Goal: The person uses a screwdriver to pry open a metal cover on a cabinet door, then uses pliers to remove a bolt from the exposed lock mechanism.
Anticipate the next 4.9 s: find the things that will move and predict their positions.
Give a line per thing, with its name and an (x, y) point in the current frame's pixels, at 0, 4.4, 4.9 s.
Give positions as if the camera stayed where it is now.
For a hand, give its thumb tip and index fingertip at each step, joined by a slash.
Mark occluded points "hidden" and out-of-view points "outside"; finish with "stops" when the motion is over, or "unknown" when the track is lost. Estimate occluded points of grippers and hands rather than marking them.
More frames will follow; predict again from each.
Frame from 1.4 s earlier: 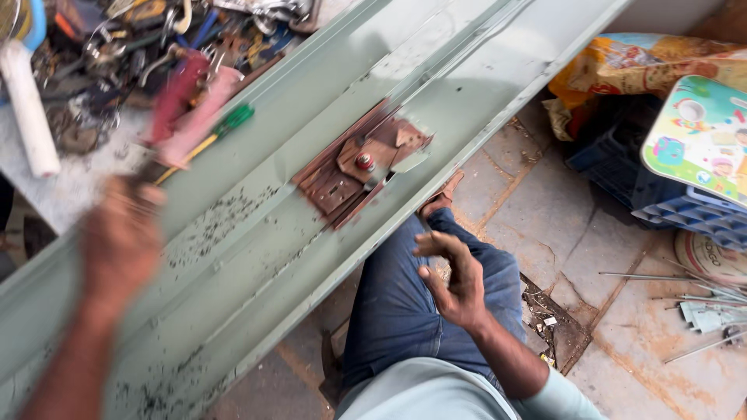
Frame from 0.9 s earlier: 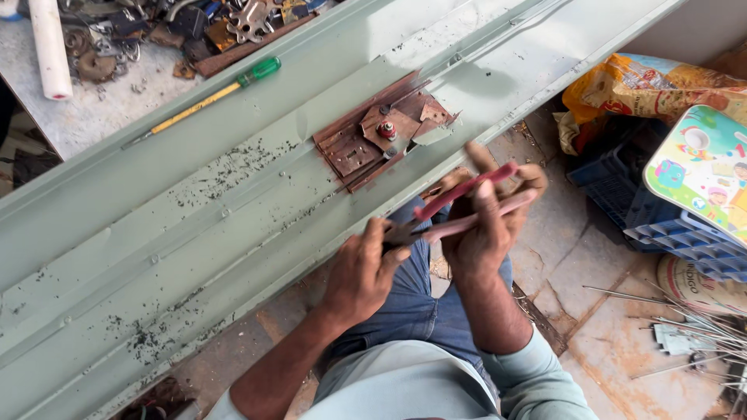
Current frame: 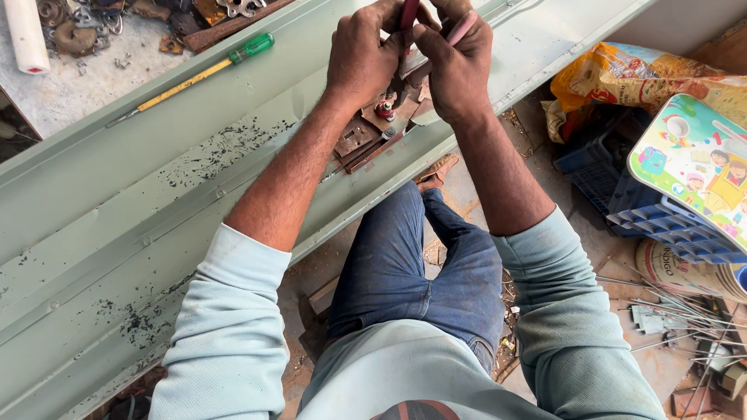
pliers with red and pink handles: (420, 52) (337, 55) (334, 46)
left hand: (409, 28)/(413, 11) (362, 43)/(366, 60) (348, 30)/(335, 45)

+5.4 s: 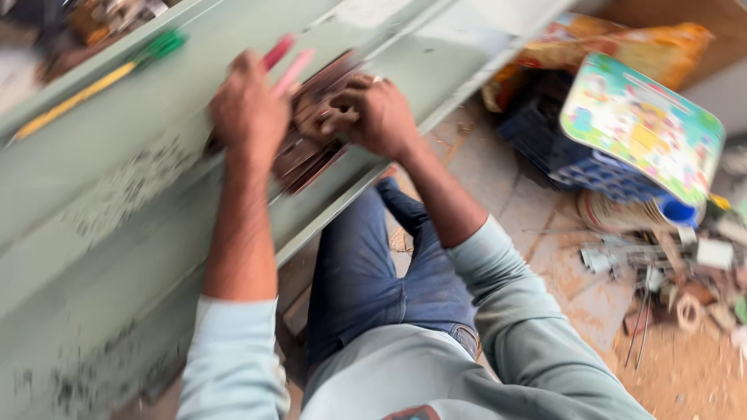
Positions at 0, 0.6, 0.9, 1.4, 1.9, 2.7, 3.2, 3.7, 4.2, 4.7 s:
pliers with red and pink handles: (275, 76) (266, 79) (258, 75) (351, 114) (357, 74) (350, 80) (322, 79) (314, 63) (324, 49) (319, 80)
left hand: (294, 86)/(257, 66) (287, 90)/(238, 77) (281, 80)/(236, 74) (369, 104)/(335, 78) (338, 91)/(314, 75) (326, 78)/(320, 70) (337, 102)/(314, 74) (334, 90)/(342, 76) (357, 117)/(322, 77) (309, 79)/(318, 74)
right hand: (341, 123)/(346, 103) (386, 108)/(400, 88) (379, 105)/(392, 88) (313, 139)/(359, 43) (357, 39)/(364, 21) (361, 52)/(357, 51) unknown

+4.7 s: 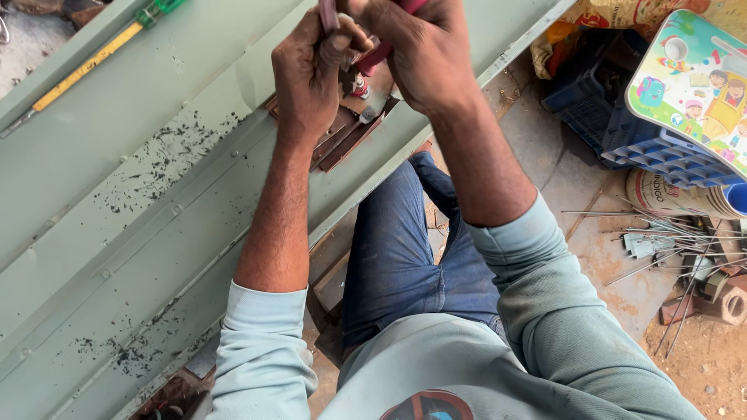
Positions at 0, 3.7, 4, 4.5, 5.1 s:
pliers with red and pink handles: (356, 41) (276, 38) (236, 38) (265, 16) (369, 49)
left hand: (345, 40)/(355, 34) (282, 22)/(291, 42) (263, 32)/(266, 15) (291, 20)/(294, 4) (387, 64)/(377, 53)
right hand: (367, 7)/(362, 17) (392, 31)/(397, 21) (341, 106)/(364, 89) (354, 107)/(364, 75) (370, 47)/(391, 9)

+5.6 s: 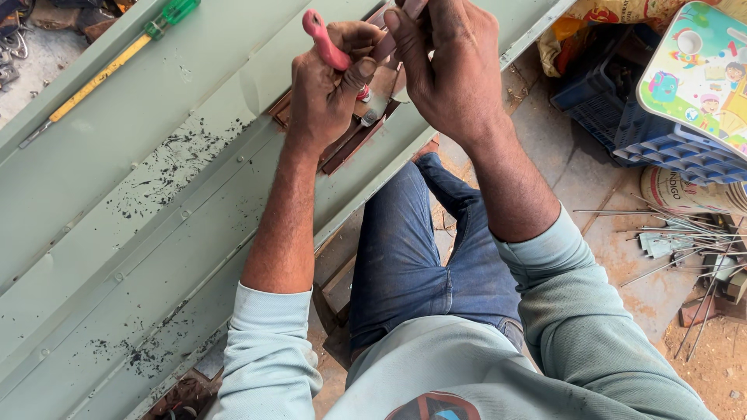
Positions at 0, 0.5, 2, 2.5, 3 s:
pliers with red and pink handles: (356, 52) (357, 51) (374, 41) (376, 31) (343, 9)
left hand: (374, 62)/(375, 34) (391, 88)/(377, 44) (389, 78)/(369, 25) (393, 56)/(386, 28) (412, 69)/outside
right hand: (390, 14)/(406, 17) (378, 39)/(398, 17) (378, 40)/(383, 39) outside outside

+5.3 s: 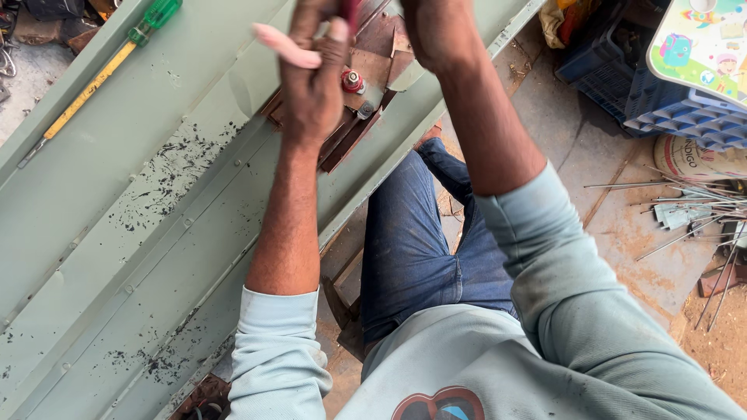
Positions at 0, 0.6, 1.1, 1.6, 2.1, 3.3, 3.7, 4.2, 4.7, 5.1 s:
pliers with red and pink handles: (317, 42) (236, 27) (243, 19) (245, 17) (245, 23) (225, 42) (229, 38) (227, 43) (222, 46) (366, 43)
left hand: (336, 29)/(350, 9) (255, 7)/outside outside outside (263, 1)/outside (237, 13)/outside (242, 15)/outside (241, 17)/outside (231, 16)/(243, 6) (364, 44)/(356, 23)

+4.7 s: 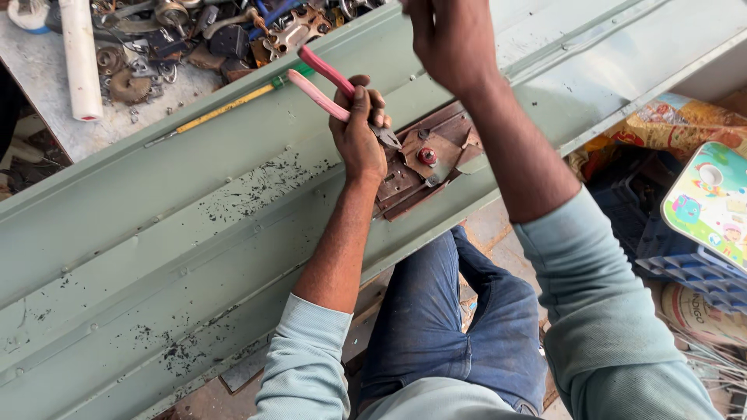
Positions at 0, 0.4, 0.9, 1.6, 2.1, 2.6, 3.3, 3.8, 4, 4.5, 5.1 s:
pliers with red and pink handles: (345, 105) (457, 121) (480, 172) (505, 189) (502, 173) (498, 175) (493, 171) (488, 171) (487, 168) (480, 168) (478, 174)
left hand: (360, 87)/(368, 82) (456, 121)/(452, 106) (480, 174)/(491, 119) (470, 119)/(435, 78) (603, 259)/(595, 235) unknown
right hand: (415, 6)/(410, 5) (508, 91)/(485, 57) (486, 200)/(497, 168) (532, 221)/(515, 194) (543, 201)/(527, 175) (533, 211)/(522, 190) (522, 200)/(510, 182) (517, 202)/(516, 185) (516, 197)/(510, 179) (516, 193)/(524, 180) (506, 205)/(497, 185)

